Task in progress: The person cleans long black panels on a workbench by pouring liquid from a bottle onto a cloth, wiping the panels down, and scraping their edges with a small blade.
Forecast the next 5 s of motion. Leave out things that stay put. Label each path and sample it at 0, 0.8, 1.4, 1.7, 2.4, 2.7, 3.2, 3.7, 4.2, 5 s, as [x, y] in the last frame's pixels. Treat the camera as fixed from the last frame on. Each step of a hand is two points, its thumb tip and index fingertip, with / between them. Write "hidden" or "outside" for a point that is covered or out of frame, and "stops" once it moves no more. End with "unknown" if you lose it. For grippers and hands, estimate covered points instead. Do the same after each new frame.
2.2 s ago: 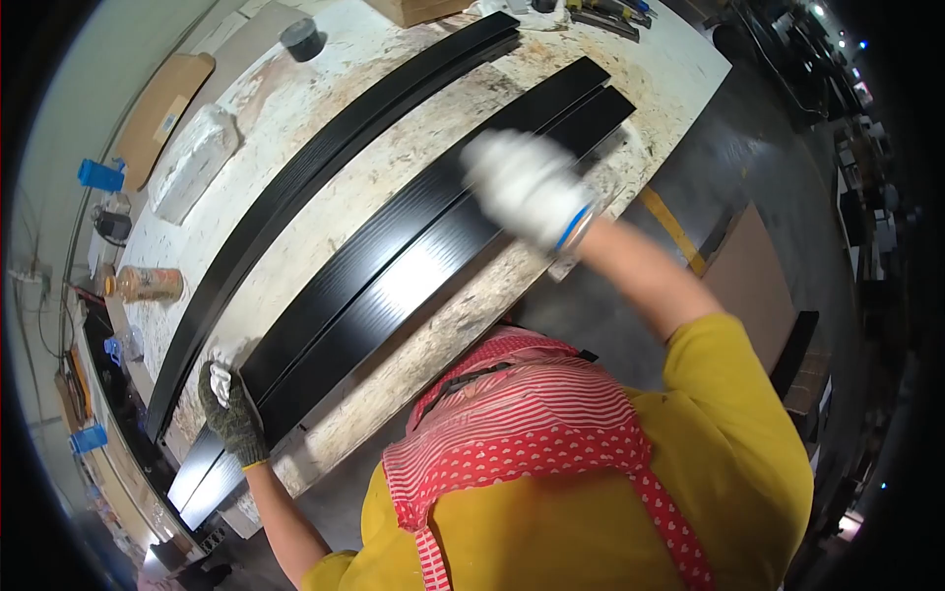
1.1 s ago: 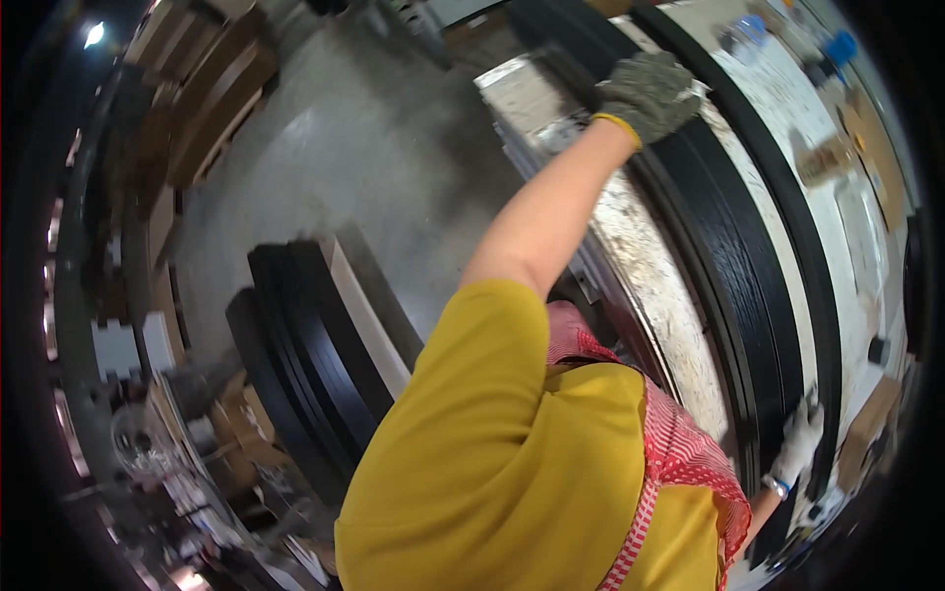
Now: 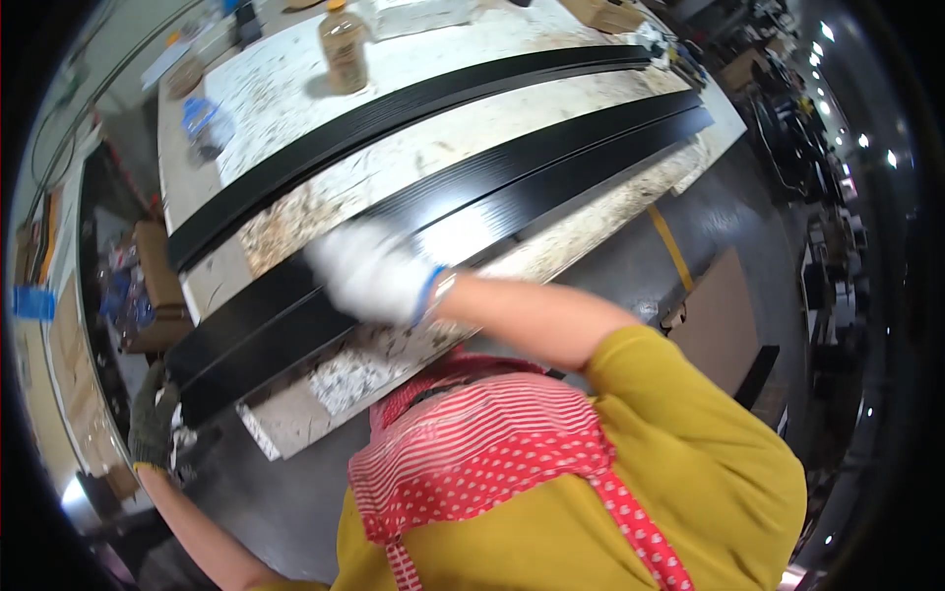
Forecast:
white cloth rag: [179, 428] [184, 419] [214, 437] [216, 435] [219, 432] [216, 434] [148, 419] [281, 271] [240, 280] [196, 296]
small flat metal blade: hidden [297, 230] hidden hidden [206, 400] [204, 414] [405, 246] [607, 119] [652, 109] [567, 108]
left hand: [171, 392]/[158, 365] [191, 415]/[179, 385] [215, 425]/[199, 408] [217, 425]/[201, 408] [221, 422]/[205, 408] [218, 423]/[205, 411] [126, 432]/[119, 412] [279, 290]/[258, 269] [235, 292]/[218, 279] [217, 321]/[212, 315]
right hand: [339, 268]/[343, 266] [307, 251]/[327, 251] [200, 358]/[211, 343] [202, 360]/[217, 348] [223, 404]/[232, 395] [224, 422]/[233, 413] [385, 262]/[393, 258] [608, 117]/[611, 125] [653, 114]/[654, 120] [570, 120]/[571, 125]

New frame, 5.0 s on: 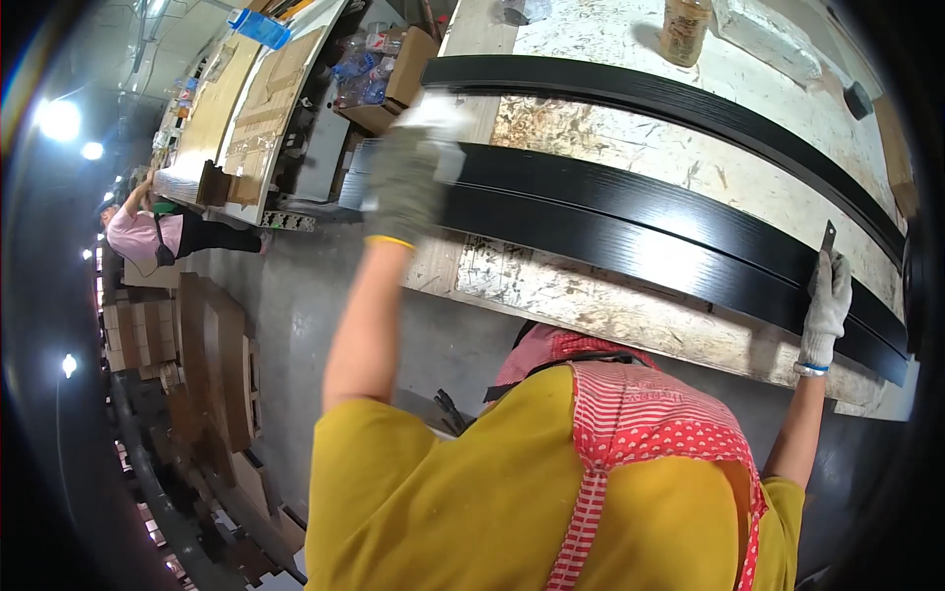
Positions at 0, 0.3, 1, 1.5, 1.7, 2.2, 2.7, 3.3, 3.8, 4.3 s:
white cloth rag: [433, 121] [593, 180] [467, 135] [538, 142] [512, 141] [525, 161] [401, 99] [526, 124] [781, 219] [659, 172]
small flat metal blade: [828, 241] [832, 237] [840, 241] [835, 241] [838, 239] [831, 230] [835, 246] [881, 252] [886, 264] [876, 302]
left hand: [436, 152]/[435, 144] [595, 214]/[599, 196] [493, 167]/[503, 151] [547, 175]/[553, 160] [538, 161]/[535, 142] [560, 178]/[560, 160] [397, 127]/[397, 110] [521, 134]/[514, 112] [799, 250]/[800, 224] [637, 155]/[658, 146]
right hand: [823, 254]/[820, 258] [828, 250]/[825, 257] [832, 256]/[833, 256] [828, 251]/[824, 253] [828, 249]/[826, 251] [825, 241]/[825, 242] [825, 266]/[827, 255] [875, 264]/[873, 264] [877, 273]/[875, 268] [876, 312]/[881, 301]

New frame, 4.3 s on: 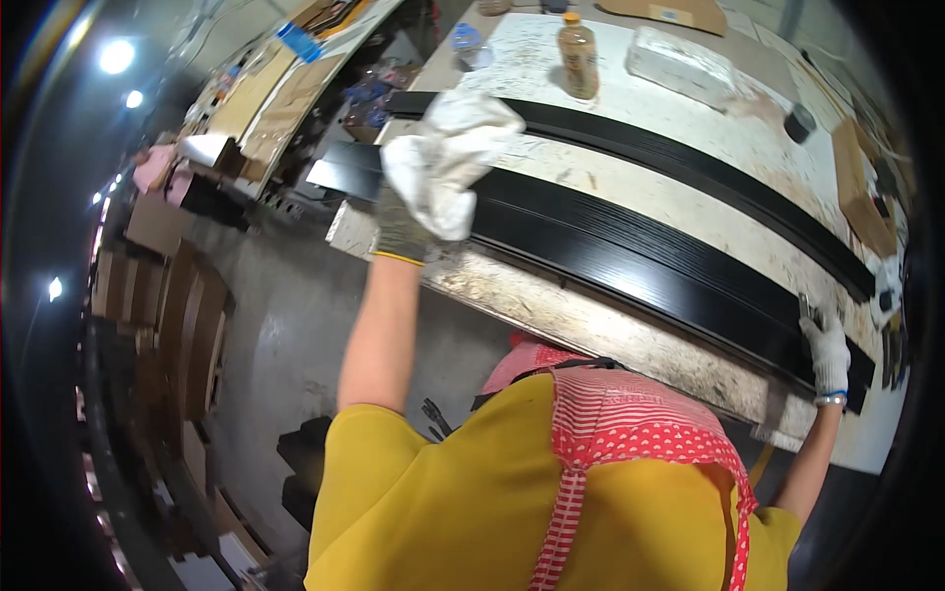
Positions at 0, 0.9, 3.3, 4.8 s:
white cloth rag: [450, 155] [630, 174] [569, 19] [600, 125]
plastic bottle with orange cap: [577, 59] [577, 59] [576, 64] [547, 67]
left hand: [423, 142]/[454, 139] [500, 149]/[504, 127] [594, 82]/[591, 60] [524, 77]/[546, 56]
right hand: [807, 319]/[815, 308] [675, 173]/[676, 156] [558, 39]/[560, 6] [629, 108]/[610, 103]

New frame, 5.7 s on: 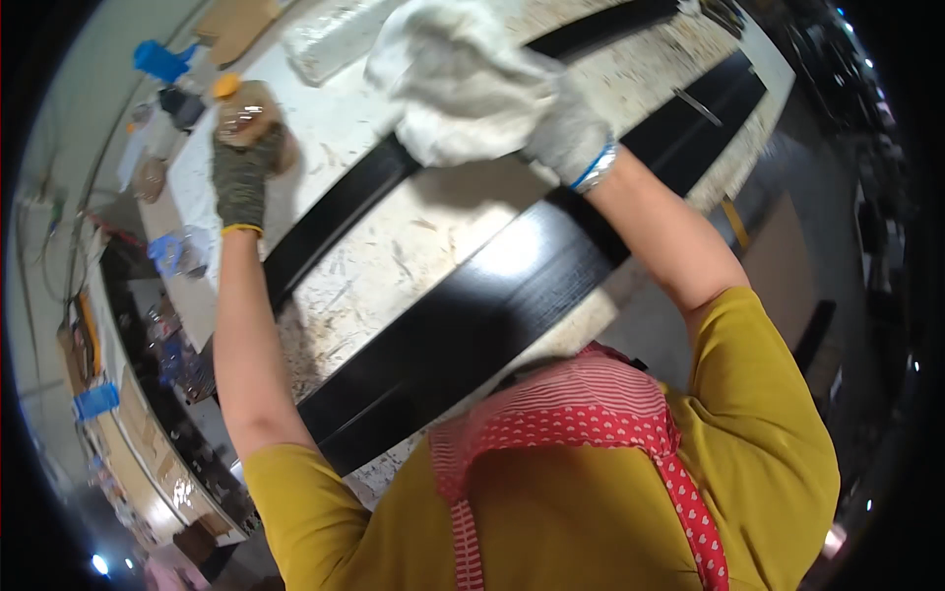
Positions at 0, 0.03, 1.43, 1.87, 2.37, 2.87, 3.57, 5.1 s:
white cloth rag: [455, 86] [485, 81] [335, 369] [323, 377] [345, 370] [266, 432] [235, 485] [252, 459]
plastic bottle with orange cap: [248, 121] [238, 120] [267, 136] stops
left hand: [292, 121]/[262, 107] [287, 112]/[260, 101] [244, 432]/[234, 419] [247, 433]/[237, 421] [241, 447]/[232, 428] [244, 446]/[237, 428] [245, 433]/[237, 422] [363, 414]/[336, 377]
right hand: [494, 66]/[447, 65] [548, 88]/[497, 57] [316, 355]/[340, 372] [315, 393]/[310, 383] [350, 381]/[342, 350] [279, 444]/[280, 436] [259, 517]/[265, 505] [256, 439]/[257, 441]

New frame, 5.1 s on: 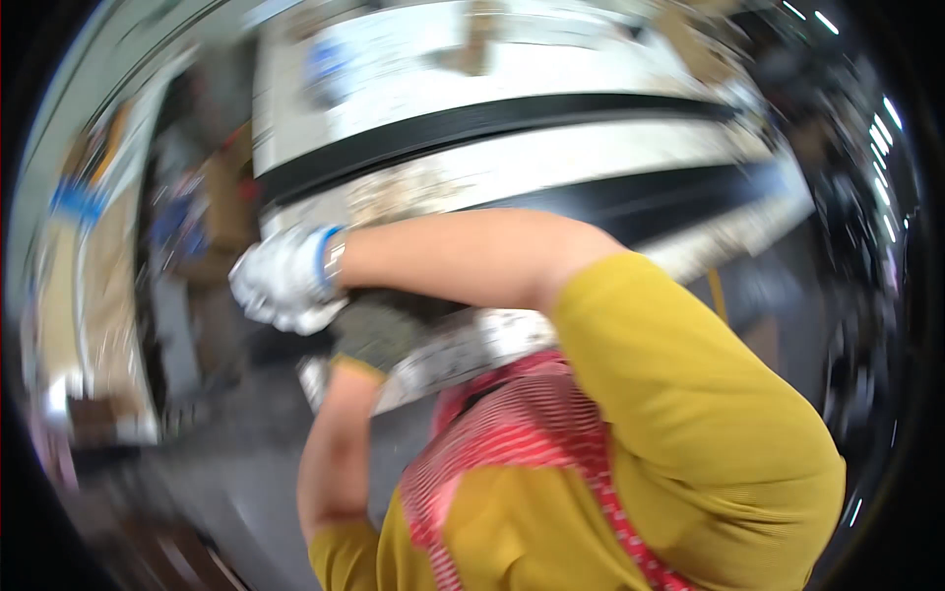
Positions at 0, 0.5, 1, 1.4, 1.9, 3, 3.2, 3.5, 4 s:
white cloth rag: [281, 293] [564, 208] [699, 173] [684, 205] [733, 220] [772, 177] [767, 172] [739, 180] [782, 193]
small flat metal blade: [748, 186] [748, 186] [748, 186] [748, 186] [731, 150] [628, 168] [610, 169] [588, 168] [617, 168]
left hand: [463, 287]/[464, 233] [418, 278]/[404, 222] [504, 229]/[494, 188] [714, 136]/[712, 129] [716, 144]/[703, 143] [620, 172]/[601, 175] [603, 172]/[583, 177] [583, 174]/[558, 175] [610, 169]/[592, 178]
right hand: [306, 269]/[307, 272] [581, 225]/[574, 200] [673, 195]/[669, 190] [674, 254]/[668, 245] [734, 232]/[724, 219] [765, 184]/[766, 188] [765, 183]/[762, 183] [747, 187]/[745, 186] [775, 190]/[776, 190]

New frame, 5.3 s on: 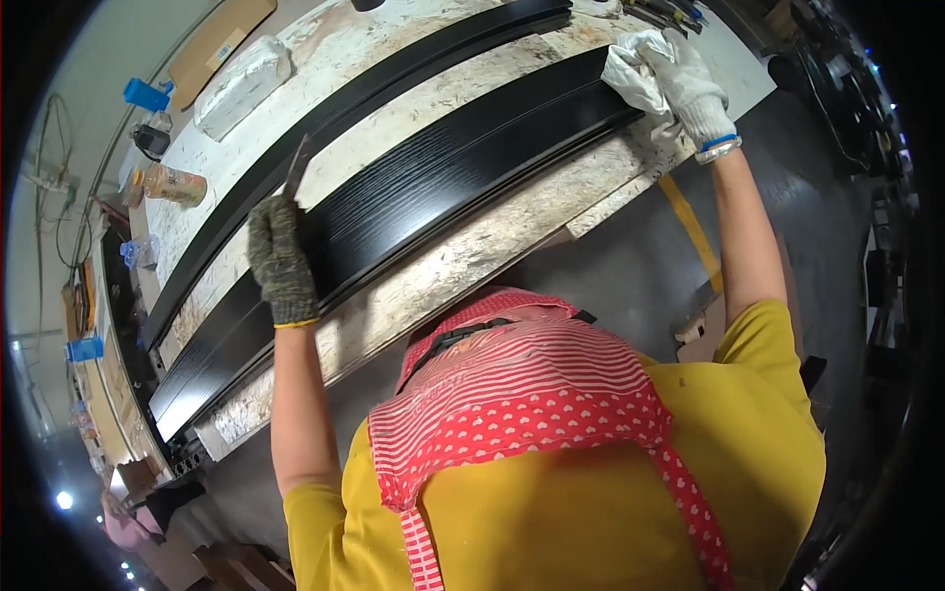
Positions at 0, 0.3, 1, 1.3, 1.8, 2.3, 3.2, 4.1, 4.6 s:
white cloth rag: [638, 74] [532, 196] [535, 163] [540, 154] [548, 160] [523, 180] [588, 128] [550, 107] [598, 105]
small flat metal blade: [297, 168] [481, 116] [505, 125] [517, 110] [536, 109] [531, 114] [588, 39] [532, 46] [623, 39]
long black wood-grain panel: [381, 185] [381, 185] [381, 185] [305, 225] [323, 210] [358, 157] [315, 220] [292, 261] [323, 216]
left hand: [285, 203]/[291, 200] [498, 184]/[493, 148] [369, 173]/[351, 178] [363, 217]/[341, 180] [361, 218]/[341, 178] [321, 212]/[290, 148] [365, 192]/[366, 157] [377, 193]/[363, 169] [336, 296]/[318, 253]
right hand: [638, 65]/[654, 33] [532, 136]/[520, 112] [529, 83]/[504, 100] [535, 84]/[506, 101] [541, 98]/[520, 105] [534, 117]/[526, 123] [608, 45]/[594, 40] [552, 45]/[530, 54] [645, 41]/[621, 33]

